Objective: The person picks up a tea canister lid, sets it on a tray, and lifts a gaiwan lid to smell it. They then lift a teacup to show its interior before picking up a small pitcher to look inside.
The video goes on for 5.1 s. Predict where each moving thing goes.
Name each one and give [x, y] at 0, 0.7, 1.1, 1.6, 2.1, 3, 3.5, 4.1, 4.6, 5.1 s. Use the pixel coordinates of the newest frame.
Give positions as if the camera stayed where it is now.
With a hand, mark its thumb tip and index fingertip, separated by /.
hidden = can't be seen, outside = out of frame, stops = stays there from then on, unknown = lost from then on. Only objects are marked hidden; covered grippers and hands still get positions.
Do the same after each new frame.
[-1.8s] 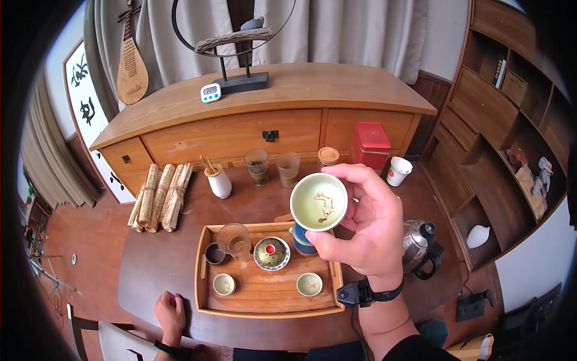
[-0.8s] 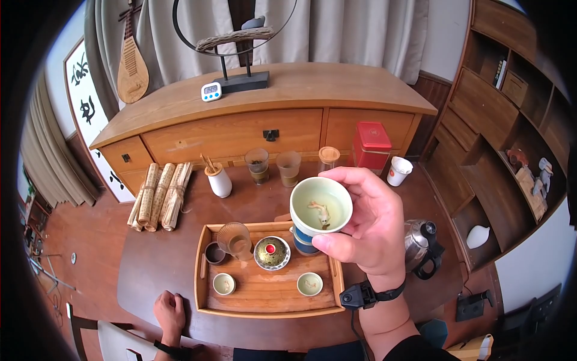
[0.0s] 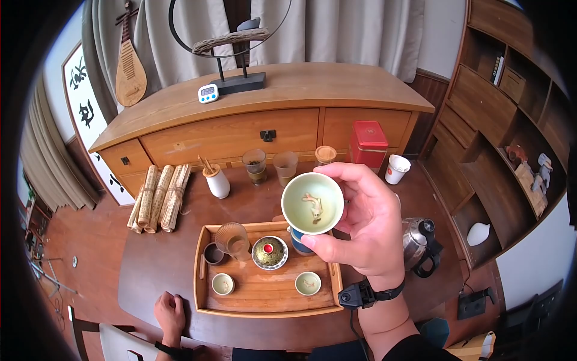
pale green teacup: [313, 204] [316, 208] [312, 212] [306, 215] [306, 217] [303, 214] [300, 212] [301, 212] [304, 208] [300, 212]
right hand: [304, 238]/[316, 173] [308, 242]/[316, 175] [305, 246]/[312, 180] [302, 249]/[308, 185] [301, 250]/[307, 187] [299, 247]/[308, 187] [297, 244]/[309, 185] [298, 243]/[310, 186] [300, 239]/[313, 183] [299, 242]/[304, 189]

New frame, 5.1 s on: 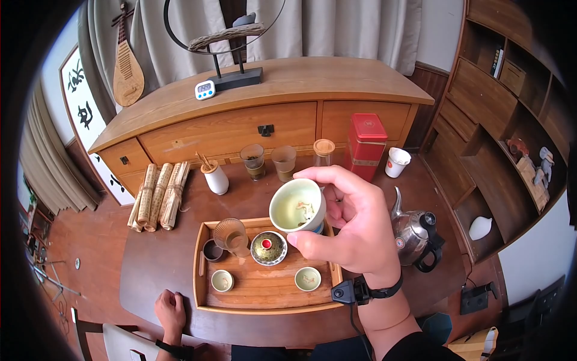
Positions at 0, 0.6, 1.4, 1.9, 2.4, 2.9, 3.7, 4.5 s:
pale green teacup: [298, 206] [296, 202] [295, 214] [242, 270] [262, 282] stops
left hand: [175, 294]/[172, 303] [175, 294]/[173, 303] [176, 294]/[174, 301] [177, 293]/[175, 301] [176, 294]/[174, 301] [177, 295]/[175, 300] [174, 293]/[173, 298] [227, 294]/[214, 274]
right hand: [293, 236]/[299, 182] [291, 232]/[299, 177] [285, 252]/[292, 179] [239, 296]/[238, 242] [261, 293]/[266, 270] [259, 296]/[268, 275] [355, 243]/[358, 237] [357, 247]/[361, 238]

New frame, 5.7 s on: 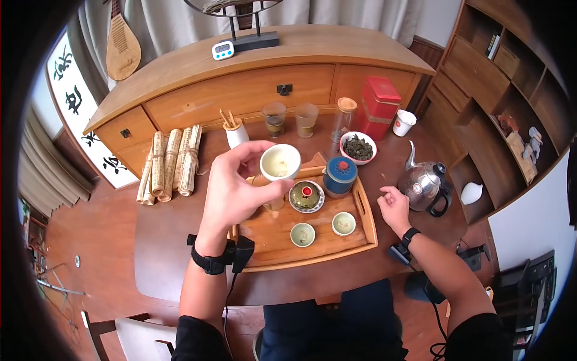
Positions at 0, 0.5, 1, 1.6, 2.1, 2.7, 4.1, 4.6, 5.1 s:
pale green teacup: [280, 163] [275, 158] [283, 164] [285, 167] [284, 172] [284, 176] [275, 175] [279, 174] [279, 178]
left hand: [286, 180]/[274, 150] [280, 177]/[270, 141] [284, 185]/[278, 142] [286, 190]/[280, 145] [285, 196]/[278, 150] [284, 203]/[278, 148] [278, 205]/[273, 142] [278, 201]/[272, 144] [277, 210]/[276, 147]
right hand: [380, 197]/[382, 191] [380, 198]/[382, 193] [381, 199]/[381, 189] [384, 218]/[384, 204] stops

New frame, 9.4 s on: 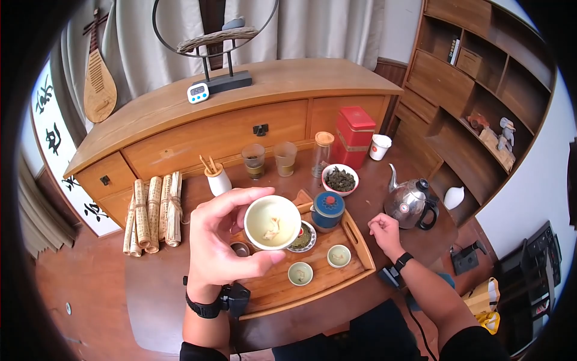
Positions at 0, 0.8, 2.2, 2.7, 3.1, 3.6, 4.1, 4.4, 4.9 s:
pale green teacup: [272, 223] [266, 221] [267, 217] [269, 216] [270, 217] [272, 219] [278, 215] [276, 221] [262, 263]
left hand: [279, 253]/[267, 190] [275, 252]/[261, 190] [276, 247]/[259, 186] [278, 245]/[261, 185] [279, 245]/[262, 187] [281, 249]/[265, 186] [289, 237]/[270, 192] [286, 241]/[268, 201] [268, 277]/[254, 254]

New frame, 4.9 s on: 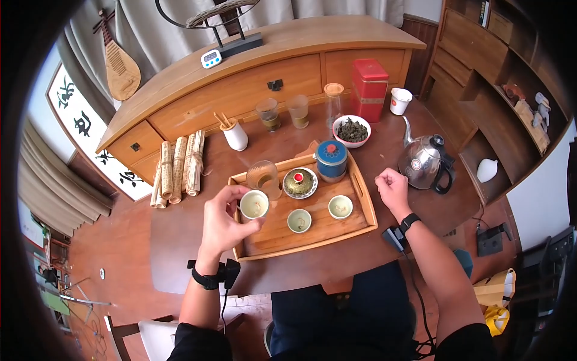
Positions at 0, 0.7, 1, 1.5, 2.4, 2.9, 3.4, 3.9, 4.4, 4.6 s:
pale green teacup: [299, 221] [299, 221] [299, 221] [299, 221] [299, 221] [299, 221] [299, 221] [299, 221] [298, 222] [287, 221]
pale green teacup: [254, 205] [262, 229] [264, 229] [262, 230] [232, 201] [237, 197] [257, 222] [268, 229] stops
left hand: [259, 219]/[248, 196] [266, 236]/[256, 219] [267, 237]/[258, 221] [268, 239]/[257, 221] [236, 210]/[225, 190] [232, 206]/[234, 183] [255, 230]/[249, 209] [268, 238]/[259, 214] [302, 236]/[293, 212] [290, 233]/[280, 210]

